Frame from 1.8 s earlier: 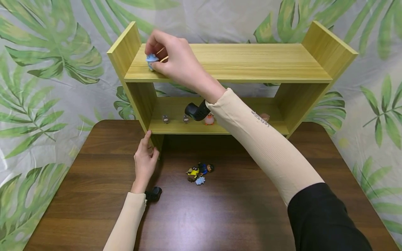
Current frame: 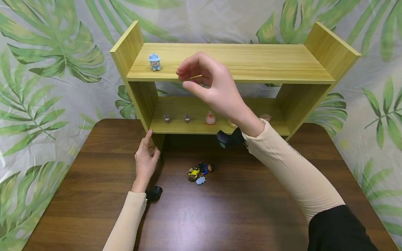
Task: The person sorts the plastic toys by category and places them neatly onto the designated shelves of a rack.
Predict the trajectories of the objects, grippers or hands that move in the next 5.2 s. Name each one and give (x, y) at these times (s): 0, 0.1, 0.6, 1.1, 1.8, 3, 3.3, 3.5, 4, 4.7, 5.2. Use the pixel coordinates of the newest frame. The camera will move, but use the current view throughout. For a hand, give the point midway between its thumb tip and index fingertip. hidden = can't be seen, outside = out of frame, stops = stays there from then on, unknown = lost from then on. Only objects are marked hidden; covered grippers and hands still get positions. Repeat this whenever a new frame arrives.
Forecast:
right hand: (185, 79) (188, 82) (199, 104) (205, 128) (208, 152) (206, 178) (204, 179) (204, 180) (202, 184) (201, 184) (203, 179)

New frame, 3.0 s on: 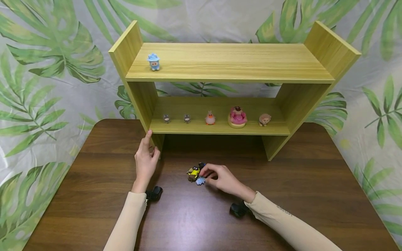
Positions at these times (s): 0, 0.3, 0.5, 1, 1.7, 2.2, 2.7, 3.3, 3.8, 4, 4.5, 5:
light blue figurine with hat: (200, 181) (200, 181) (200, 180) (199, 186) (199, 184) (201, 179) (203, 175) (206, 171) (207, 164) (208, 160) (211, 150) (214, 141)
right hand: (205, 178) (204, 179) (204, 180) (202, 184) (201, 184) (203, 179) (204, 174) (206, 168) (207, 165) (208, 160) (211, 151) (214, 141)

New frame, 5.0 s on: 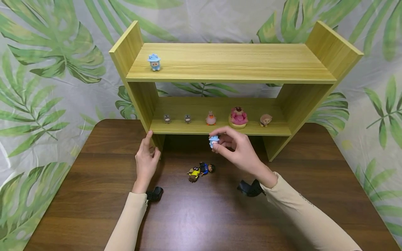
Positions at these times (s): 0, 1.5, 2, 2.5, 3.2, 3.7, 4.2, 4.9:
light blue figurine with hat: (214, 142) (210, 118) (210, 109) (208, 99) (200, 80) (194, 69) (186, 60) (187, 59)
right hand: (215, 142) (211, 119) (212, 108) (210, 98) (202, 80) (195, 69) (188, 60) (186, 58)

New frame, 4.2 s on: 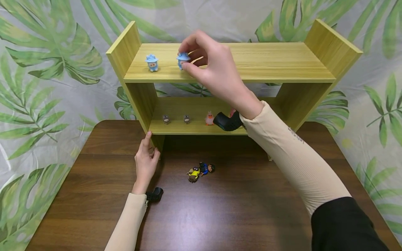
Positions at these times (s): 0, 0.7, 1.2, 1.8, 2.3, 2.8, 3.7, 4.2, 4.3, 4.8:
right hand: (185, 60) (184, 59) (185, 61) (195, 55) (211, 62) (225, 76) (221, 127) (219, 144) (218, 147) (218, 154)

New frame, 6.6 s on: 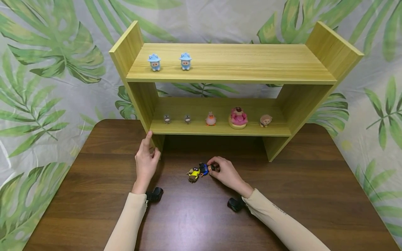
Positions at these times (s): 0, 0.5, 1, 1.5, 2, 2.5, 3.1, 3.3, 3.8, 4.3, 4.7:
black-haired toy figure in blue shirt: (207, 169) (207, 170) (209, 170) (211, 167) (212, 162) (214, 156) (219, 145) (220, 140) (225, 128) (225, 119) (225, 107)
right hand: (211, 168) (210, 168) (212, 166) (213, 161) (214, 156) (216, 149) (222, 138) (223, 133) (227, 121) (228, 111) (227, 99)

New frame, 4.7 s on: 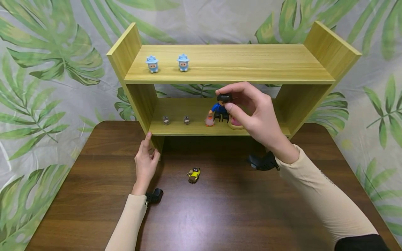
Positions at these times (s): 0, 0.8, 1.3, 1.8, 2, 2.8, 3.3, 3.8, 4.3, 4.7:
black-haired toy figure in blue shirt: (222, 108) (220, 86) (218, 72) (218, 63) (217, 58) stops
right hand: (225, 100) (224, 76) (223, 62) (221, 51) (220, 48) (218, 48) (218, 48) (220, 46) (228, 45) (235, 52)

